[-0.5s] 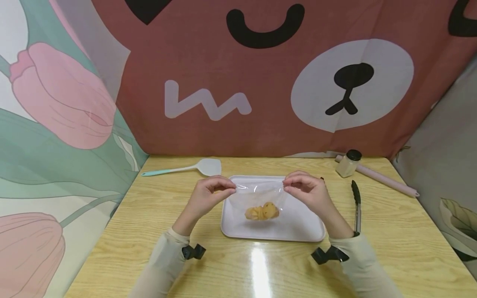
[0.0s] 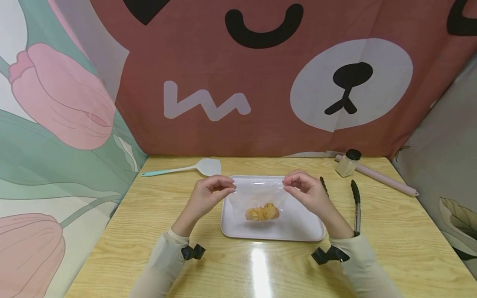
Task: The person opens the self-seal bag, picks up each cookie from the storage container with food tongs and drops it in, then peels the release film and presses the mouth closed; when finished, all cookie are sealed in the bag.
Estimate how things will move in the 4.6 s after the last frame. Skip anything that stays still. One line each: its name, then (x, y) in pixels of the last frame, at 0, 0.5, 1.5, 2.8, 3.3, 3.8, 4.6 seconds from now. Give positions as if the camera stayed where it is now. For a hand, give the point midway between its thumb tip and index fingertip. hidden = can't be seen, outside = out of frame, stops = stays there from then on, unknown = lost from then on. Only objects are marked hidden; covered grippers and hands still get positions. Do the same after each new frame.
clear plastic bag of cookies: (259, 202) (258, 203) (257, 195) (251, 195) (244, 201) (242, 201) (248, 197)
left hand: (236, 188) (233, 187) (227, 175) (236, 181) (240, 183) (239, 183) (227, 181)
right hand: (287, 187) (286, 186) (286, 173) (283, 173) (265, 185) (261, 189) (276, 182)

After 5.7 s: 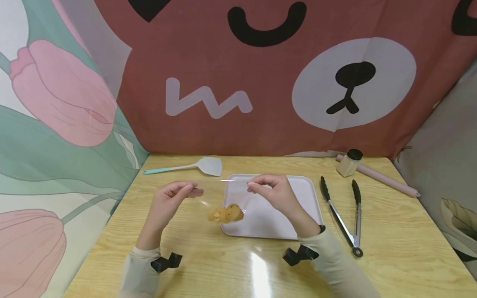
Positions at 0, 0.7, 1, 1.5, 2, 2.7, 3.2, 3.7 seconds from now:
clear plastic bag of cookies: (224, 202) (193, 219) (195, 212) (198, 207) (201, 202) stops
left hand: (197, 187) (167, 200) (174, 190) (185, 185) (190, 181) (179, 177) (198, 207) unknown
right hand: (250, 186) (215, 203) (216, 192) (221, 186) (225, 182) (225, 182) (209, 207) unknown

